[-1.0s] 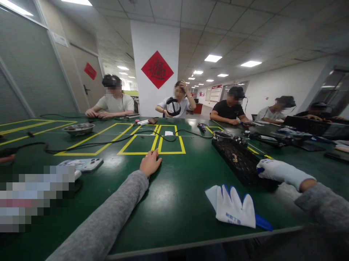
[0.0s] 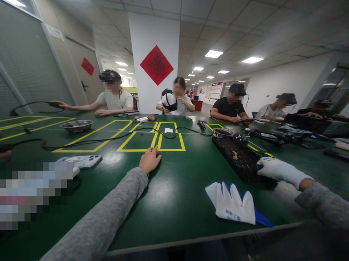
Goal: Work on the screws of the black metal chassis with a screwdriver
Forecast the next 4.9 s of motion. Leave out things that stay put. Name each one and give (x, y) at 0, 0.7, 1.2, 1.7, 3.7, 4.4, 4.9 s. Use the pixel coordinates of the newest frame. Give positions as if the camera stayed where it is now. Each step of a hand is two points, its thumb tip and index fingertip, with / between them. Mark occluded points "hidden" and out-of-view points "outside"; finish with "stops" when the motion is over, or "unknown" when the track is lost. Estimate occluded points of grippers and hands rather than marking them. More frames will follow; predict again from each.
black metal chassis: (240, 160) (240, 160) (240, 160) (240, 160) hidden (180, 161) (182, 161)
red and black screwdriver: hidden hidden hidden hidden hidden (159, 148) (200, 145)
small metal part with brass connectors: (234, 155) (234, 155) (234, 155) (234, 155) hidden (177, 155) hidden
left hand: (160, 155)/(158, 146) (161, 155)/(158, 146) (160, 155)/(157, 146) (160, 155)/(157, 147) (156, 155)/(158, 147) (162, 142)/(162, 133) (184, 137)/(186, 129)

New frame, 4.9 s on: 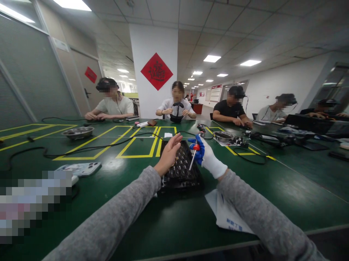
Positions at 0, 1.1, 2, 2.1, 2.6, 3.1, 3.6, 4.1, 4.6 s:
red and black screwdriver: (195, 152) (195, 153) (198, 151) (200, 148) (200, 149) (196, 159) (197, 160) hidden hidden
small metal part with brass connectors: hidden (174, 163) (173, 161) (173, 161) (173, 161) (173, 161) (176, 164) (178, 162) (181, 159)
left hand: (179, 145)/(181, 136) (177, 169)/(176, 166) (171, 157)/(173, 161) (169, 156)/(171, 157) (162, 159)/(162, 152) (161, 159)/(166, 156) (175, 166)/(179, 167) (173, 161)/(181, 154) (179, 160)/(180, 156)
right hand: (198, 136)/(191, 142) (202, 145)/(198, 147) (210, 145)/(202, 146) (211, 146)/(205, 145) (205, 150)/(204, 147) (196, 151)/(194, 157) (197, 151)/(195, 153) (192, 153)/(191, 150) (180, 167)/(179, 150)

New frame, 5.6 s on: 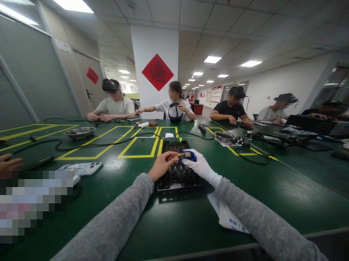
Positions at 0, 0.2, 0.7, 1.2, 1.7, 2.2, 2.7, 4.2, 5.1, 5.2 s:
small metal part with brass connectors: (184, 155) (183, 154) (182, 155) (178, 157) (175, 160) (175, 162) (179, 164) (179, 160) (171, 184) (171, 184)
left hand: (178, 160)/(178, 156) (177, 158)/(178, 155) (176, 157)/(177, 155) (178, 160)/(178, 156) (178, 163)/(178, 159) (180, 166)/(180, 161) (180, 168)/(181, 162) (173, 156)/(173, 152) (162, 159)/(165, 152) (161, 159)/(165, 152)
right hand: (184, 161)/(184, 153) (186, 158)/(185, 152) (187, 157)/(185, 154) (187, 157)/(186, 152) (184, 159)/(183, 151) (184, 161)/(183, 158) (185, 161)/(184, 161) (185, 160)/(184, 160) (177, 184)/(176, 183) (177, 183)/(176, 183)

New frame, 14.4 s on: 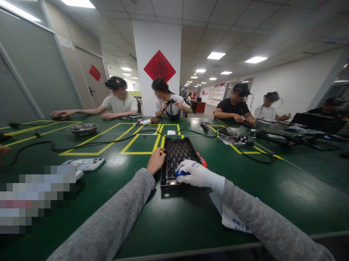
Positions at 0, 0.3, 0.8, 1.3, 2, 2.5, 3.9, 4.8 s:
right hand: (179, 180)/(178, 180) (179, 179)/(179, 179) (179, 180)/(179, 179) (179, 180)/(179, 179) (179, 180)/(179, 180) (179, 180)/(179, 179) (179, 180)/(179, 180) (180, 155)/(179, 151)

